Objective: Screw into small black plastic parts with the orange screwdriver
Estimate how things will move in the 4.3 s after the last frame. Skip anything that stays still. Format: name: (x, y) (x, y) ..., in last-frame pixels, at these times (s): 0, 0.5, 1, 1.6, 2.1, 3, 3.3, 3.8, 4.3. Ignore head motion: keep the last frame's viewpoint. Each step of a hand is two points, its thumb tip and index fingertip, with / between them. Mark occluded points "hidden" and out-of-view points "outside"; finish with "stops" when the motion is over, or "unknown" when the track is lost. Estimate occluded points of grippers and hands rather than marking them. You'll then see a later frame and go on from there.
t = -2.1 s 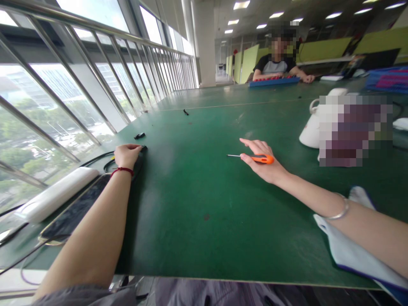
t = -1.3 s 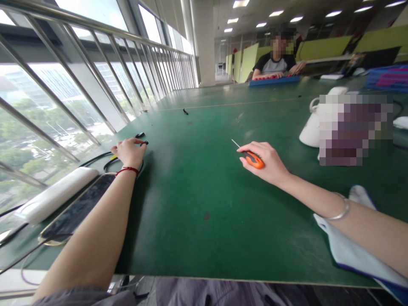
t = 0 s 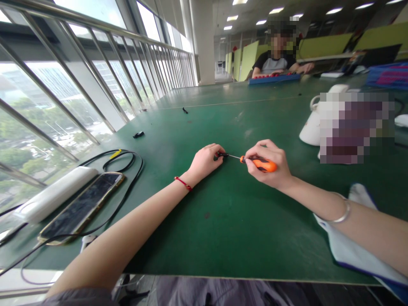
right hand: (247, 161)/(248, 166) (246, 161)/(248, 165) (248, 158)/(250, 163) (248, 158)/(250, 164) (247, 159)/(249, 164) (246, 161)/(246, 165) (247, 160)/(247, 165) (246, 162)/(246, 166) (242, 161)/(244, 156)

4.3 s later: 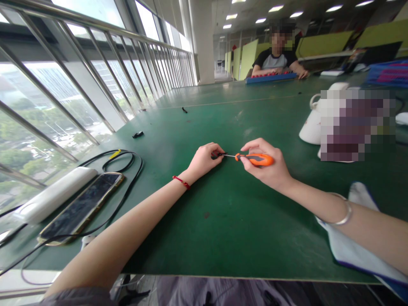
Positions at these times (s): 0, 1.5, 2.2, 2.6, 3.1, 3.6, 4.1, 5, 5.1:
right hand: (242, 160)/(244, 155) (238, 163)/(240, 156) (241, 161)/(242, 149) (242, 160)/(243, 148) (241, 160)/(241, 156) (244, 159)/(243, 149) (243, 162)/(244, 143) (240, 161)/(241, 156) (241, 160)/(242, 156)

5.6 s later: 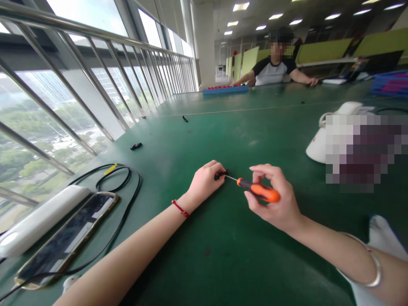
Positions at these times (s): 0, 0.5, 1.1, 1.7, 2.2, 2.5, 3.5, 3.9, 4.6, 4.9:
orange screwdriver: (254, 189) (256, 190) (251, 191) (249, 187) (251, 193) (251, 192) (253, 191) (252, 187) (262, 181) (261, 181)
right hand: (247, 191)/(250, 174) (247, 190)/(246, 183) (242, 192)/(243, 177) (246, 191)/(246, 170) (242, 192)/(242, 184) (243, 191)/(241, 179) (244, 192)/(244, 182) (247, 189)/(247, 179) (256, 177)/(253, 182) (253, 178)/(250, 181)

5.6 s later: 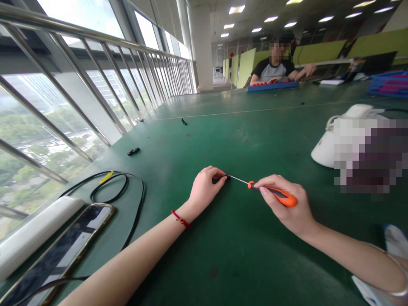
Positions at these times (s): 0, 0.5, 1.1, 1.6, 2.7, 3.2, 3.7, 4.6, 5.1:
orange screwdriver: (268, 191) (269, 192) (269, 194) (269, 192) (270, 193) (266, 186) (270, 194) (266, 186) (256, 185)
right hand: (261, 188)/(257, 192) (263, 190)/(260, 194) (261, 191)/(260, 194) (260, 191)/(260, 192) (258, 191)/(259, 186) (262, 192)/(269, 171) (258, 192)/(260, 178) (261, 192)/(266, 172) (249, 192)/(247, 185)

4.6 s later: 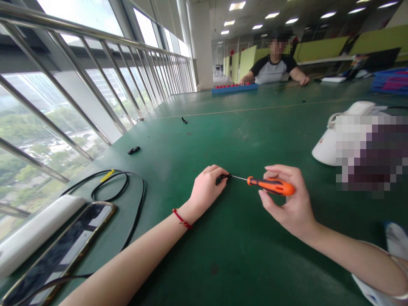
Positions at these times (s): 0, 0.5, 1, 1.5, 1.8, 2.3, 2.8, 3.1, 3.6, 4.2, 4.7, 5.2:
orange screwdriver: (266, 184) (256, 184) (251, 190) stops
small black plastic part: (222, 178) (221, 176) (222, 175) (223, 176) (224, 177) (225, 179) (218, 175) (174, 157) (144, 161) stops
left hand: (224, 179)/(229, 178) (223, 177)/(227, 176) (224, 176)/(226, 175) (226, 175)/(227, 175) (228, 178)/(228, 179) (227, 181)/(228, 182) (220, 176)/(222, 176) (178, 159)/(177, 159) (147, 159)/(143, 159) (139, 157)/(135, 157) (144, 160)/(140, 160) (145, 162)/(143, 162)
right hand: (261, 190)/(266, 170) (250, 191)/(248, 183) (251, 197)/(242, 189) stops

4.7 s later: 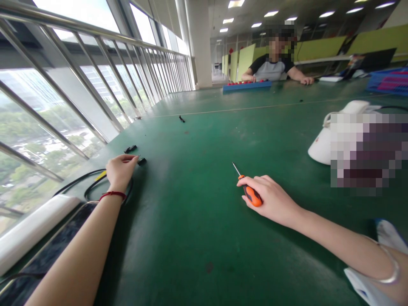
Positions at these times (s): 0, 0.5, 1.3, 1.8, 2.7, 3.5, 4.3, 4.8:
orange screwdriver: (249, 190) (248, 190) (248, 189) (269, 194) (273, 187) (268, 178) (268, 178) (272, 188)
small black plastic part: (142, 162) (142, 161) (154, 152) (221, 176) (225, 177) stops
left hand: (139, 159)/(136, 159) (141, 161)/(139, 161) (160, 153)/(158, 151) (224, 179)/(228, 177) (226, 179)/(230, 177) stops
right hand: (246, 196)/(239, 189) (246, 196)/(238, 189) (245, 197)/(238, 188) (256, 195)/(251, 191) (261, 185)/(263, 186) (260, 183)/(267, 171) (259, 185)/(267, 168) (259, 188)/(267, 166)

